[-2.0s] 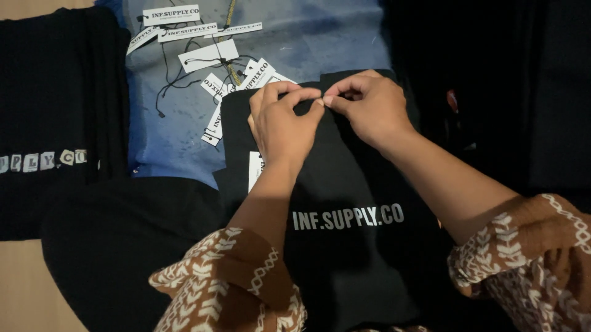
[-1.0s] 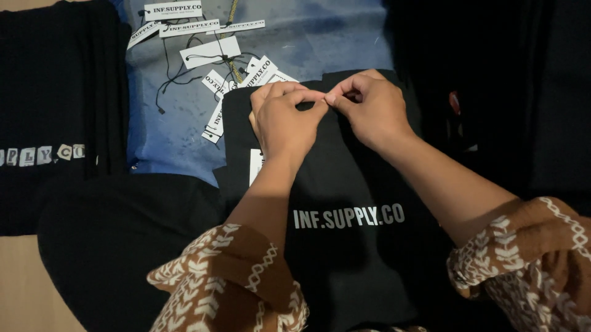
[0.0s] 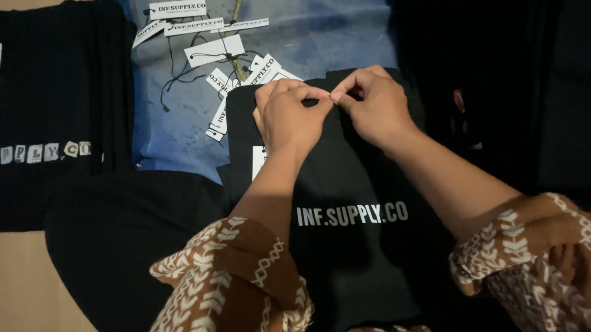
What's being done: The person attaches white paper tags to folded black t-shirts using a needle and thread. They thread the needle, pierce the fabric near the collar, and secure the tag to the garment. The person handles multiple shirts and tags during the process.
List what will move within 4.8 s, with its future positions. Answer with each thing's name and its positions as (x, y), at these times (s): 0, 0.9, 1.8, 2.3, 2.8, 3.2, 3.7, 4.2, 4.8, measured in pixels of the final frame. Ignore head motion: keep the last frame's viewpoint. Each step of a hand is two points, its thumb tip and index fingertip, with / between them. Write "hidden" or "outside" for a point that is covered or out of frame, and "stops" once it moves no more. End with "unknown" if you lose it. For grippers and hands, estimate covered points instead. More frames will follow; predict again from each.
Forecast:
folded black t-shirt with white logo: (339, 204) (336, 202) (332, 180) stops
white paper brand tag: (259, 169) (262, 148) (337, 121) (336, 119) (332, 120) (327, 109) (326, 106) stops
needle with black thread: (331, 96) (387, 53) hidden hidden hidden hidden hidden hidden hidden
left hand: (325, 99)/(328, 101) (322, 101)/(320, 114) (332, 119)/(308, 94) (309, 131)/(301, 110) (345, 156)/(323, 115) (330, 120)/(322, 111) (325, 121)/(324, 114) stops
right hand: (338, 97)/(339, 98) (421, 43)/(422, 29) (367, 124)/(363, 123) (365, 124)/(361, 123) (361, 123)/(357, 124) (347, 133)/(355, 130) (359, 98)/(353, 99) (338, 122)/(336, 113) (334, 124)/(352, 112)

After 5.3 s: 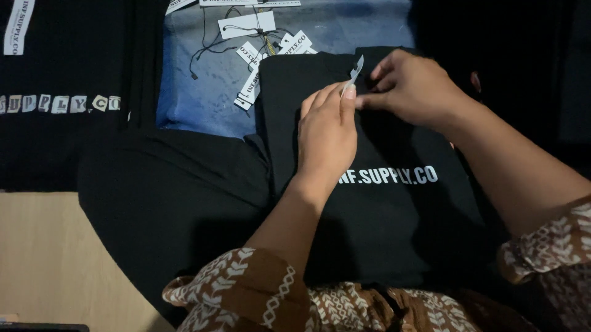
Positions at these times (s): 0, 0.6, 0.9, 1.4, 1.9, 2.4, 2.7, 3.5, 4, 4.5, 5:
white paper brand tag: (354, 76) (356, 75) (355, 75) (355, 75) (354, 78) (356, 74) (355, 75) (366, 95) stops
left hand: (351, 94)/(353, 88) (350, 93)/(352, 87) (352, 94)/(352, 88) (351, 93)/(352, 87) (351, 92)/(348, 89) (351, 95)/(353, 88) (349, 95)/(352, 88) (386, 116)/(364, 92) (373, 109)/(360, 99) (368, 106)/(359, 100) (350, 105)/(353, 81)
right hand: (359, 106)/(378, 79) (360, 104)/(364, 87) (361, 105)/(390, 67) (355, 117)/(374, 98) (356, 106)/(365, 105) (365, 112)/(406, 58) (358, 122)/(368, 78) (361, 123)/(367, 96) (368, 122)/(366, 104) (360, 111)/(376, 89) (395, 97)/(391, 73)

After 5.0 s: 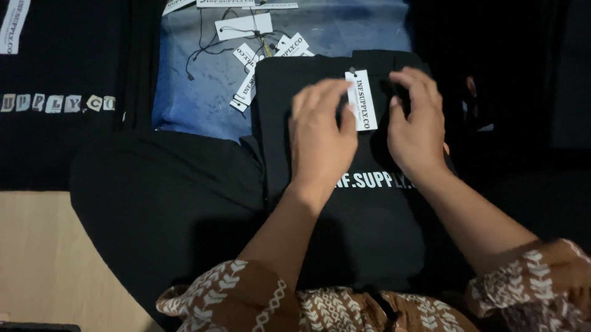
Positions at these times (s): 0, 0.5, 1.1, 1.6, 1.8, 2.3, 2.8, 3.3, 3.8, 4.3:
folded black t-shirt with white logo: (358, 174) (358, 174) (358, 179) (353, 176) (359, 174) (353, 173) (348, 163) (350, 157) (347, 162) (350, 164)
white paper brand tag: (362, 101) (362, 101) (362, 101) (355, 102) (360, 103) (355, 103) (348, 87) (348, 84) (346, 93) (354, 94)
left hand: (349, 107)/(351, 84) (332, 100)/(323, 69) (281, 102)/(254, 81) (272, 96)/(253, 95) (275, 91)/(263, 87) (276, 99)/(255, 88) (264, 87)/(253, 89) (299, 109)/(254, 94) (279, 108)/(247, 94) (352, 114)/(333, 75)
right hand: (394, 100)/(390, 76) (384, 89)/(394, 58) (416, 103)/(435, 78) (409, 104)/(435, 86) (415, 100)/(437, 80) (408, 103)/(439, 86) (425, 83)/(432, 85) (386, 132)/(398, 116) (405, 125)/(400, 122) (379, 124)/(370, 94)

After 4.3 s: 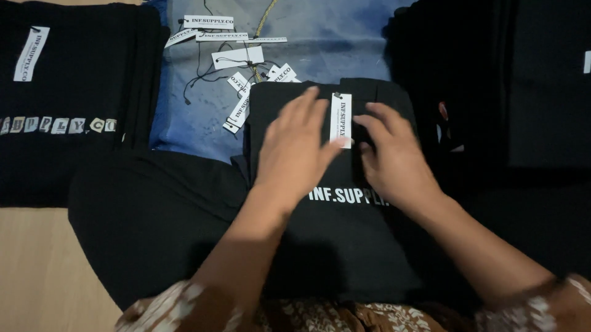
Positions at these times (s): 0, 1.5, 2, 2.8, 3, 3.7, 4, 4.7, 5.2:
left hand: (339, 141)/(321, 103) (338, 122)/(335, 112) (345, 129)/(337, 113) (259, 125)/(238, 109) (258, 121)/(230, 111) (261, 118)/(250, 108) (284, 130)/(252, 85) (258, 125)/(259, 93) (261, 121)/(225, 94)
right hand: (367, 149)/(357, 120) (357, 147)/(350, 120) (346, 135)/(354, 124) (397, 136)/(422, 114) (401, 129)/(432, 108) (403, 131)/(424, 111) (400, 146)/(380, 116) (397, 141)/(382, 120) (395, 137)/(383, 119)

